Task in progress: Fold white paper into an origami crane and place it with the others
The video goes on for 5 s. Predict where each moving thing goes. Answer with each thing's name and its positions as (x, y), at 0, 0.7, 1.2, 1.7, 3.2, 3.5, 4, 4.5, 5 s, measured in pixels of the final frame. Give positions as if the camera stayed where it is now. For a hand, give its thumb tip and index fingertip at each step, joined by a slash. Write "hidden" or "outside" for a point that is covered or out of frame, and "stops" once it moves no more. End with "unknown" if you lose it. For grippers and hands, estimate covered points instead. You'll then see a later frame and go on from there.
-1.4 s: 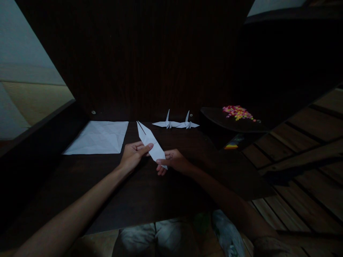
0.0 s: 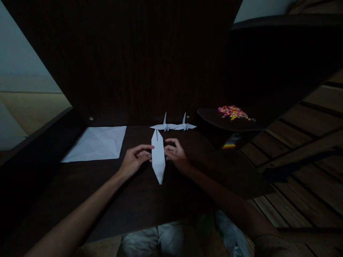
partly folded white origami paper: (158, 156) (157, 157) (159, 158) (159, 158) (157, 167) (156, 168) (158, 171) (156, 167) (156, 164)
left hand: (154, 155)/(154, 149) (155, 155)/(153, 149) (156, 155)/(149, 150) (157, 156)/(158, 151) (155, 153)/(155, 144) (156, 153)/(156, 144) (158, 155)/(158, 149) (155, 153)/(153, 154) (152, 150)/(149, 154)
right hand: (163, 151)/(165, 143) (160, 154)/(161, 153) (161, 153)/(165, 148) (161, 154)/(162, 149) (161, 153)/(158, 145) (161, 153)/(157, 145) (160, 155)/(155, 148) (158, 156)/(154, 148) (157, 159)/(156, 160)

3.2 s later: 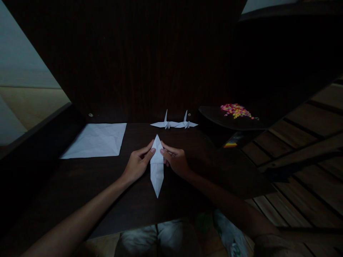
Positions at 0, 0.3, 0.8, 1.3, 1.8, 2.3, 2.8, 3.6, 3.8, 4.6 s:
partly folded white origami paper: (157, 165) (157, 166) (158, 169) (157, 165) (156, 162) (159, 161) (161, 160) (159, 147) (159, 149) (160, 160)
left hand: (155, 150)/(155, 141) (156, 151)/(157, 142) (158, 153)/(159, 147) (156, 151)/(153, 152) (153, 148)/(149, 151) (153, 149)/(148, 145) (153, 150)/(151, 150) (158, 154)/(157, 154) (159, 155)/(158, 156) (154, 153)/(157, 149)
right hand: (161, 151)/(159, 143) (161, 151)/(158, 143) (160, 153)/(156, 146) (158, 154)/(155, 146) (158, 157)/(157, 158) (159, 155)/(156, 151) (163, 157)/(158, 152) (163, 148)/(161, 150) (162, 149)/(162, 152) (164, 150)/(160, 149)

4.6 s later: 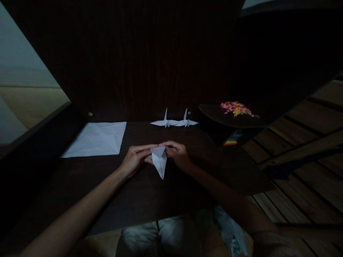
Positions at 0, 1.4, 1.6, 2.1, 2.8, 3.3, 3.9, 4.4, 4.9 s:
partly folded white origami paper: (160, 158) (158, 158) (157, 153) (159, 155) (157, 156) (156, 153) (157, 151) (162, 157) (160, 158)
left hand: (154, 151)/(157, 148) (158, 154)/(157, 149) (156, 151)/(155, 145) (158, 154)/(159, 145) (157, 151)/(157, 144) (154, 149)/(154, 142) (155, 149)/(156, 141) (159, 155)/(162, 146) (159, 155)/(162, 146)
right hand: (164, 148)/(160, 147) (164, 145)/(165, 139) (161, 148)/(162, 141) (163, 147)/(160, 144) (159, 151)/(156, 144) (159, 154)/(157, 146) (160, 151)/(156, 145) (162, 148)/(159, 149) (161, 149)/(160, 152)

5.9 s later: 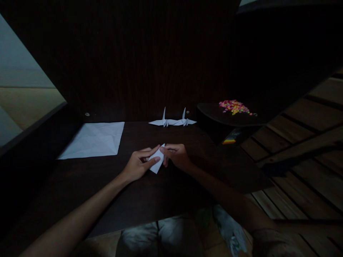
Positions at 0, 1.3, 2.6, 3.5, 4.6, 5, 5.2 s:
partly folded white origami paper: (157, 160) (161, 156) (160, 146) (159, 147) (157, 150) (158, 152) (158, 152)
left hand: (160, 158)/(161, 147) (160, 158)/(157, 140) (159, 156)/(155, 142) (152, 152)/(153, 146) (157, 154)/(154, 140) (157, 155)/(157, 141) (157, 154)/(158, 142)
right hand: (160, 150)/(160, 156) (167, 141)/(168, 148) (159, 150)/(160, 147) (156, 157)/(158, 145) (159, 150)/(162, 152) stops

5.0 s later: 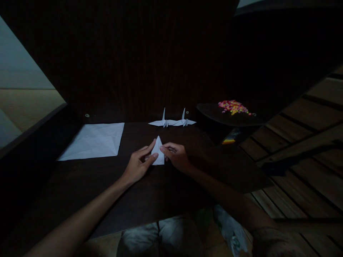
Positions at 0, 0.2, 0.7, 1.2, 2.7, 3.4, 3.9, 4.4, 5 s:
partly folded white origami paper: (158, 153) (158, 153) (157, 159) (157, 160) (161, 166) (156, 151) (157, 144) (156, 144) (157, 149)
left hand: (158, 155)/(157, 141) (158, 155)/(158, 142) (158, 153)/(159, 147) (158, 154)/(159, 146) (162, 160)/(161, 159) (156, 151)/(152, 141) (156, 153)/(151, 143) (155, 155)/(151, 148) (156, 154)/(155, 147)
right hand: (160, 148)/(160, 152) (160, 149)/(160, 153) (158, 151)/(158, 155) (159, 149)/(158, 151) (161, 148)/(165, 156) (158, 154)/(160, 144) (159, 153)/(162, 139) (159, 153)/(160, 150) (159, 152)/(157, 146)

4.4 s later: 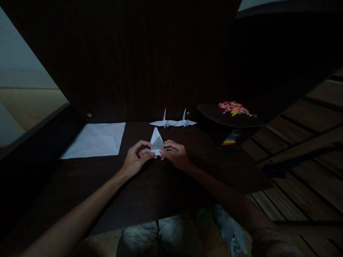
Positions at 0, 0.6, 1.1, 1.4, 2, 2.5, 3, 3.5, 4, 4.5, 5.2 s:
left hand: (156, 154)/(152, 148) (156, 153)/(156, 147) (156, 153)/(152, 137) (157, 153)/(153, 145) (157, 155)/(150, 134) (157, 155)/(152, 138) (157, 155)/(148, 133) (156, 153)/(151, 136) (156, 155)/(154, 137) (157, 154)/(155, 142) (153, 152)/(155, 150)
right hand: (160, 152)/(161, 150) (160, 152)/(158, 146) (160, 152)/(162, 136) (160, 155)/(162, 140) (159, 157)/(160, 141) (159, 156)/(160, 145) (160, 155)/(160, 143) (160, 155)/(164, 139) (159, 157)/(163, 136) (159, 154)/(163, 138) (159, 154)/(159, 139)

